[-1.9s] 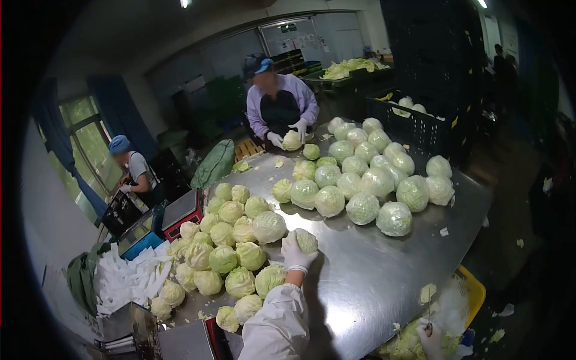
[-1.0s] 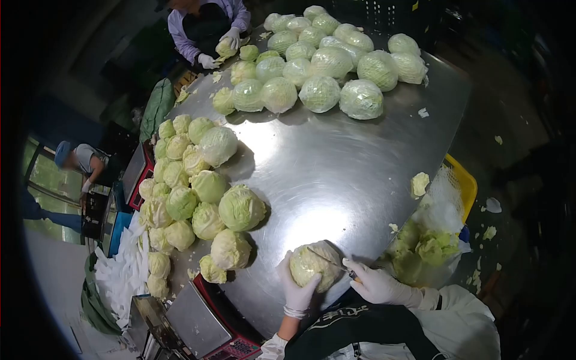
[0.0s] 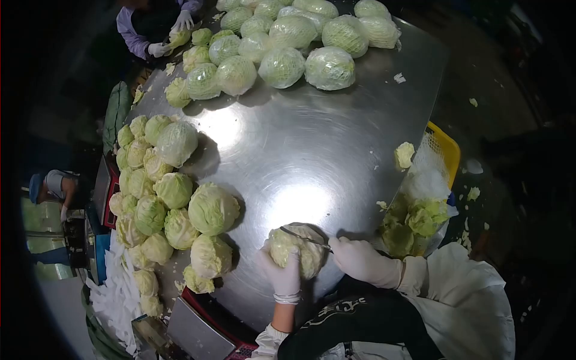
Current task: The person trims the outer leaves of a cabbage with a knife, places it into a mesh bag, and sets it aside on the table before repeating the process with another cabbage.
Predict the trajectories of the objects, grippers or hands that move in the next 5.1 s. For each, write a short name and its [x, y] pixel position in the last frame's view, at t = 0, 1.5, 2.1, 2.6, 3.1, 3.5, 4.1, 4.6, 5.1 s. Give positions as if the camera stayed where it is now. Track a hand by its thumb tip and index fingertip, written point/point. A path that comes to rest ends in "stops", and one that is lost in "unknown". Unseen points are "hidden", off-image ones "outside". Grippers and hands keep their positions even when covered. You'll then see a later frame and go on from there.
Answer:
pale cabbage: [297, 250] [287, 291] [279, 301] [304, 309] [289, 269] [294, 277] [305, 259] [307, 252] [299, 281]
curved knife: [311, 241] [294, 237] hidden hidden hidden [366, 216] [313, 255] [308, 245] [360, 192]
plastic wrap with white foam net: hidden [308, 259] [326, 271] [385, 229] [434, 178] [428, 190] stops
left hand: [296, 248]/[273, 242] [296, 297]/[262, 284] [265, 324]/[274, 291] [264, 313]/[301, 278] [308, 290]/[268, 251] [313, 294]/[266, 266] [327, 268]/[282, 251] [331, 258]/[287, 245] [315, 304]/[275, 276]
right hand: [337, 253]/[338, 247] [306, 255]/[311, 247] [294, 301]/[286, 288] [448, 186]/[433, 177] [452, 189]/[452, 182] [371, 240]/[367, 230] [337, 266]/[330, 242] [333, 252]/[323, 232] [353, 200]/[357, 173]

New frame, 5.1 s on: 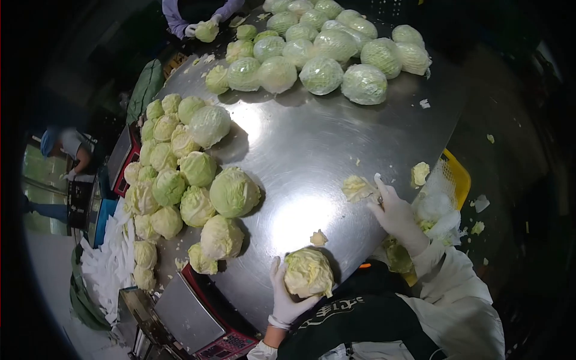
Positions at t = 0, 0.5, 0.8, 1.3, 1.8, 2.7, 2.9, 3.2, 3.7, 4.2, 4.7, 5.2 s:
pale cabbage: [308, 273] [319, 272] [312, 279] [293, 278] [294, 279] [298, 257] [299, 255] [309, 261] [293, 283] [297, 288] [284, 278] [278, 288]
curved knife: [378, 198] [320, 218] [329, 226] [319, 230] [335, 211] [302, 257] [299, 255] [317, 237] [346, 207] [320, 213] [271, 286] [357, 199]
bunch of loose cabbage leaves: [357, 188] [327, 210] [327, 210] [327, 210] [323, 255] [273, 230] [273, 230] [284, 230] [324, 200] [324, 212] [331, 210] [331, 210]
left hand: [319, 297]/[286, 264] [329, 290]/[305, 256] [324, 304]/[296, 268] [285, 288]/[277, 272] [271, 286]/[288, 269] [312, 266]/[271, 251] [315, 264]/[274, 250] [331, 267]/[292, 254] [307, 301]/[272, 285] [300, 307]/[281, 282] [280, 283]/[265, 279] [247, 291]/[266, 271]
right hand: [370, 204]/[378, 180] [327, 249]/[328, 238] [327, 246]/[332, 230] [325, 254]/[324, 232] [340, 233]/[336, 220] [324, 268]/[317, 245] [321, 265]/[310, 243] [312, 234]/[304, 219] [332, 224]/[345, 188] [316, 228]/[314, 206] [288, 303]/[277, 269] [348, 220]/[351, 195]

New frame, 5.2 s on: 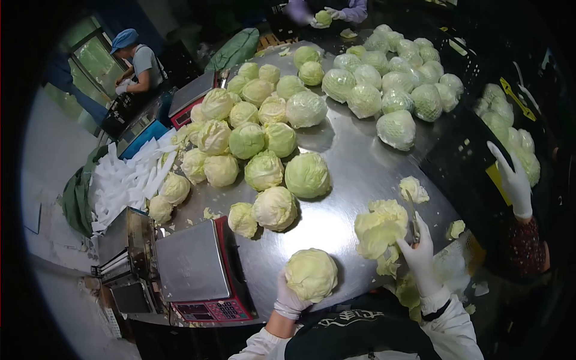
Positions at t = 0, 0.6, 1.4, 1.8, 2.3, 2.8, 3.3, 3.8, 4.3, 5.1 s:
pale cabbage: [311, 274] [227, 185] stops
curved knife: [415, 223] [383, 294] [437, 241] [435, 289] [432, 276] [420, 256] [429, 263] [430, 269] [429, 269] [393, 248]
plastic-wrapped green cabbage: [396, 130] [396, 130] [396, 130] [396, 130] [379, 122] [366, 157] [353, 169] [350, 86] [319, 84] [319, 84]
large pale cabbage: hidden hidden hidden [458, 231] [458, 231] [458, 231] [458, 231] [458, 231] [459, 245] [390, 262]
bunch of loose cabbage leaves: [380, 229] [380, 229] [423, 267] [432, 278] [438, 278] stops
left hand: [287, 264]/[312, 254] [233, 179]/[204, 177] [410, 289]/[420, 250] [408, 171]/[394, 139] [394, 141]/[383, 109] [382, 170]/[353, 146] [359, 164]/[336, 162] [346, 84]/[339, 89] [422, 237]/[416, 206] [343, 257]/[341, 236]
right hand: [401, 238]/[412, 218] [371, 297]/[372, 288] [433, 250]/[437, 237] [431, 294]/[437, 286] [421, 284]/[421, 281] [413, 262]/[406, 252] [419, 271]/[415, 259] [416, 278]/[410, 270] [418, 276]/[412, 267] [384, 264]/[380, 255]

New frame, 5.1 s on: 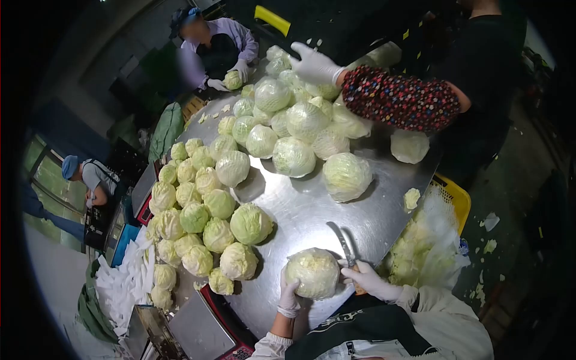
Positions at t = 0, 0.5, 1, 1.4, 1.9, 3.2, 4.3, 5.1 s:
curved knife: [346, 251] [324, 272] [317, 279] [327, 286] [330, 282] [317, 242] [292, 268] [298, 270]
large pale cabbage: [312, 274] [296, 283] [299, 288] [307, 277] [304, 273] [300, 276] [259, 287] [263, 282]
plastic wrap with white foam net: hidden hidden hidden hidden hidden [323, 262] [290, 290] [303, 299]
left hand: [296, 279]/[294, 262] [298, 295]/[274, 276] [312, 309]/[277, 291] [320, 300]/[285, 281] [318, 296]/[287, 277] [311, 296]/[284, 278] [277, 295]/[250, 283] [306, 295]/[267, 276]
right hand: [343, 269]/[338, 262] [331, 294]/[323, 282] [332, 296]/[329, 283] [348, 302]/[345, 294] [348, 297]/[352, 291] [325, 251]/[329, 247] [300, 286]/[304, 282] [303, 287]/[306, 273]

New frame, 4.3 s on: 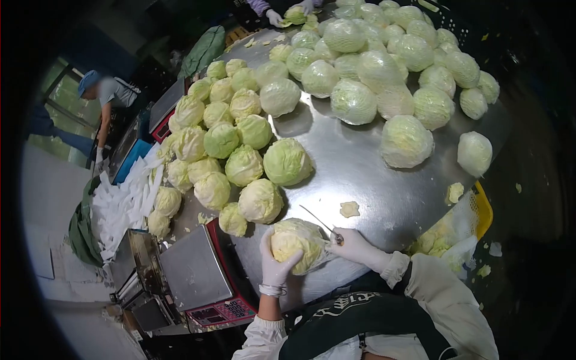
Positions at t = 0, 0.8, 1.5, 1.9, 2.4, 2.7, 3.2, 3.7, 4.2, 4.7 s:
curved knife: [323, 225] [334, 230] [357, 200] [345, 234] [455, 240] [483, 234] [344, 196] [439, 231] [355, 236] [363, 217]
large pale cabbage: [297, 245] [320, 242] [322, 247] [288, 266] [285, 263] [295, 241] [315, 244] [318, 244] [348, 246] [353, 243]
plastic wrap with white foam net: [322, 252] [341, 267] [361, 242] [330, 258] [414, 242] [450, 228] [414, 219] [460, 229] [456, 233] [456, 233]
left hand: [301, 252]/[271, 230] [335, 261]/[297, 228] [329, 271]/[309, 237] [283, 269]/[264, 253] [260, 263]/[283, 243] [268, 248]/[279, 225] [325, 262]/[292, 233] [326, 269]/[294, 230] [353, 272]/[338, 236] [364, 263]/[341, 231]
right hand: [327, 247]/[332, 244] [335, 251]/[340, 235] [365, 215]/[366, 208] [357, 246]/[358, 240] [457, 242]/[460, 237] [474, 248]/[489, 223] [351, 213]/[353, 200] [441, 240]/[453, 216] [368, 251]/[371, 226] [373, 213]/[368, 205]

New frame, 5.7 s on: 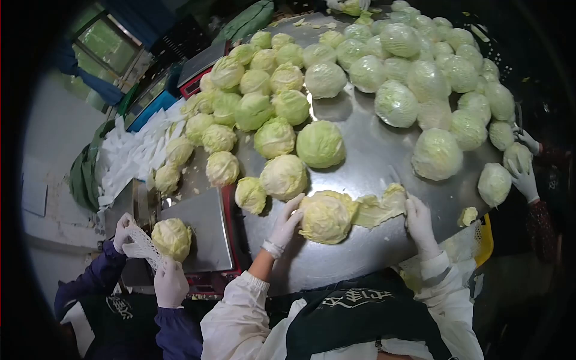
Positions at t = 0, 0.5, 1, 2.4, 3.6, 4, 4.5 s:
curved knife: [401, 187] [422, 219] [471, 231] [419, 199] hidden [404, 209] [378, 224]
large pale cabbage: [326, 217] [338, 222] [338, 238] [343, 240] [349, 236] [340, 232] [350, 238]
large loose cabbage leaf: [380, 207] [395, 226] [445, 228] hidden hidden hidden hidden
narrow torn cabbage leaf: hidden hidden hidden [398, 218] [430, 206] stops
left hand: [303, 211]/[300, 195] [329, 246]/[316, 213] [317, 244]/[321, 225] [341, 260]/[323, 229] [361, 258]/[329, 234] [344, 247]/[313, 228] [356, 259]/[327, 233]
right hand: [408, 201]/[404, 197] [426, 232]/[422, 220] [467, 248]/[466, 237] [420, 214]/[420, 206] [365, 239]/[378, 212] [390, 227]/[393, 219] [374, 239]/[373, 225]

